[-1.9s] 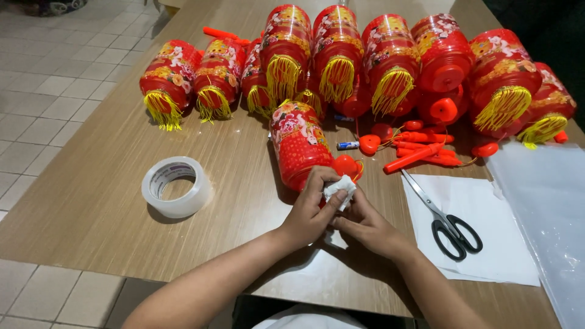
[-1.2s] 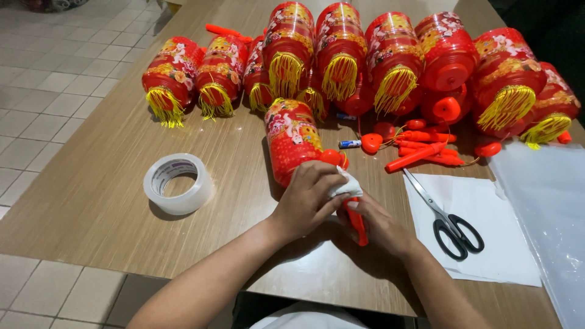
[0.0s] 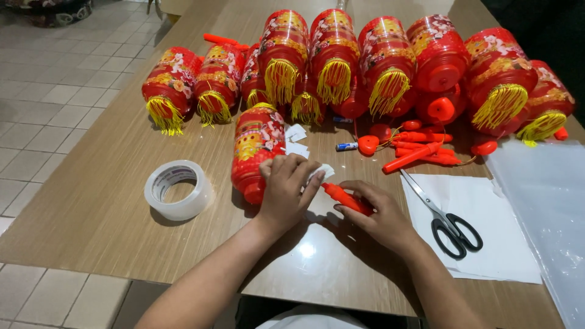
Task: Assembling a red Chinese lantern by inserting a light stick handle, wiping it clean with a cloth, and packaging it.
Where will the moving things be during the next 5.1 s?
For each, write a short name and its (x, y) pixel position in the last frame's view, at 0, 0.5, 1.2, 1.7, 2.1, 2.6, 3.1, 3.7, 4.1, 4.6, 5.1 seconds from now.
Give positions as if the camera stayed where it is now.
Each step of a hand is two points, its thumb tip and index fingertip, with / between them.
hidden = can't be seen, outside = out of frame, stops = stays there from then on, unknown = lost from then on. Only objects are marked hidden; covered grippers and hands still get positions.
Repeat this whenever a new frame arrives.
red lantern with yellow tassel: (258, 152) (264, 150) (272, 147) (281, 154) (305, 170) (300, 169) (321, 141) (329, 142) (342, 125) (358, 170) (438, 141)
red light stick handle: (349, 201) (352, 189) (362, 194) (368, 194) (379, 185) (392, 179) (422, 172) (404, 177) (413, 179) (397, 179) hidden
crumpled white wiping cloth: (321, 173) (322, 176) (285, 154) (264, 140) (266, 140) (252, 133) (242, 147) (232, 160) stops
left hand: (323, 175)/(318, 169) (324, 177)/(320, 170) (288, 155)/(286, 147) (261, 134)/(262, 134) (263, 137)/(264, 135) (252, 131)/(250, 129) (242, 154)/(236, 140) (317, 173)/(336, 128) (335, 166)/(315, 102) (351, 154)/(343, 143) (316, 165)/(302, 122)
right hand: (337, 210)/(337, 186) (351, 191)/(340, 178) (353, 201)/(353, 189) (360, 201)/(362, 186) (372, 194)/(378, 178) (382, 187)/(391, 168) (410, 169)/(426, 155) (387, 176)/(394, 170) (418, 172)/(417, 153) (371, 196)/(390, 156) (487, 166)/(450, 130)

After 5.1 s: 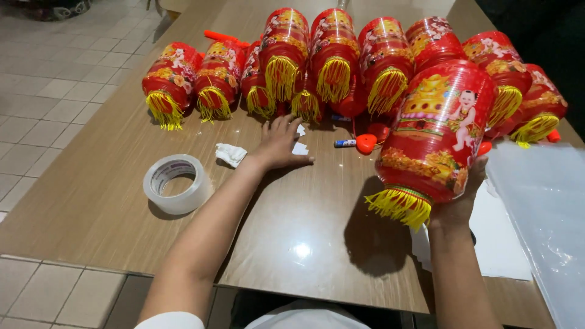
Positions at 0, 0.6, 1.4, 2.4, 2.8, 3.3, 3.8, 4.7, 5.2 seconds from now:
red lantern with yellow tassel: (435, 135) (431, 138) (423, 140) (418, 140) (413, 140) (380, 154) (337, 186) stops
red light stick handle: hidden hidden hidden hidden hidden hidden (376, 198) (376, 216) (376, 216)
clear plastic bag: (541, 215) (541, 215) (541, 215) (541, 215) (541, 215) (541, 215) (541, 215) (541, 215) outside
bunch of white paper scraps: (299, 141) (300, 133) (290, 138) (284, 140) (285, 136) (264, 136) stops
small white sticker strip: hidden hidden (477, 127) (470, 127) (460, 127) (416, 136) (360, 158) stops
left hand: (314, 161)/(301, 118) (300, 137)/(298, 129) (303, 134)/(294, 127) (292, 150)/(279, 125) (286, 140)/(280, 119) (287, 132)/(288, 117) (332, 157)/(312, 142) (312, 170)/(312, 144) (309, 168)/(311, 145)
right hand: (482, 160)/(446, 127) (482, 160)/(447, 126) (483, 154)/(433, 134) (477, 153)/(429, 137) (465, 152)/(421, 137) (419, 163)/(398, 143) (364, 175)/(368, 166) (504, 205)/(513, 199) (538, 223)/(537, 229)

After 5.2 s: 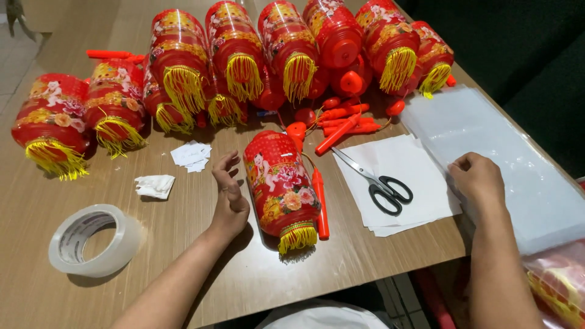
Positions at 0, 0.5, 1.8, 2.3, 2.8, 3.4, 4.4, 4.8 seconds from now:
red light stick handle: (321, 205) (321, 205) (321, 205) (321, 205) (321, 206) (315, 200) (316, 212) (314, 193)
clear plastic bag: (494, 169) (478, 172) (240, 231) (187, 230) (186, 275) stops
left hand: (234, 184)/(234, 156) (230, 183)/(233, 156) (169, 150)/(170, 147) outside (142, 160)/(104, 139) (261, 161)/(256, 163) (174, 156)/(176, 148) (278, 179)/(253, 137)
right hand: (454, 166)/(455, 171) (482, 173)/(501, 180) (274, 185)/(273, 174) (304, 181)/(309, 174) (288, 191)/(304, 168) (281, 200)/(296, 170) (306, 191)/(315, 167) (315, 205)/(312, 189)

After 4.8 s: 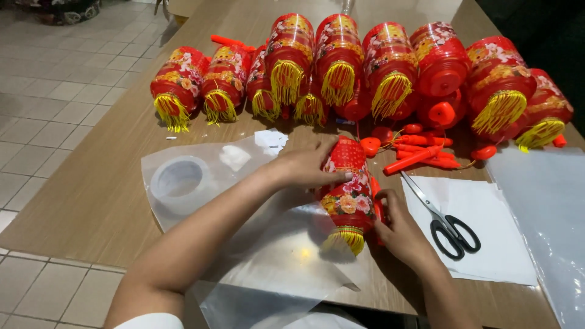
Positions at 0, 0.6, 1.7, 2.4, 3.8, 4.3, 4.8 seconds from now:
red lantern with yellow tassel: (347, 189) (351, 190) (430, 195) (424, 196) (390, 254) (367, 230) (356, 231)
red light stick handle: (378, 203) (380, 204) hidden hidden (414, 225) (392, 211) (391, 217)
clear plastic bag: (251, 230) (251, 230) (273, 194) (269, 189) (264, 185) (275, 191) (292, 195)
left hand: (353, 176)/(337, 135) (361, 186)/(342, 140) (321, 165)/(322, 165) (331, 225)/(338, 199) (315, 188)/(337, 177) (356, 206)/(382, 194) (355, 202)/(381, 196)
right hand: (373, 214)/(374, 199) (359, 201)/(373, 185) (468, 230)/(464, 192) (458, 225)/(464, 190) (422, 289)/(404, 222) (371, 258)/(369, 198) (357, 254)/(358, 201)

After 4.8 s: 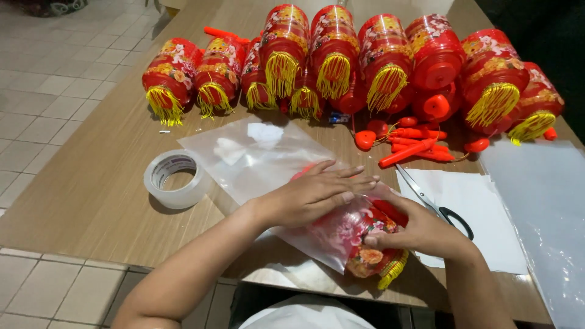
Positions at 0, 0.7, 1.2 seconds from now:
red lantern with yellow tassel: (352, 224) (304, 169) (307, 168)
clear plastic bag: (288, 187) (328, 204) (330, 205)
left hand: (351, 194)/(377, 188) (416, 263)/(445, 249) (395, 267)/(427, 266)
right hand: (353, 247)/(353, 193) (355, 219)/(353, 186) (359, 206)/(352, 176)

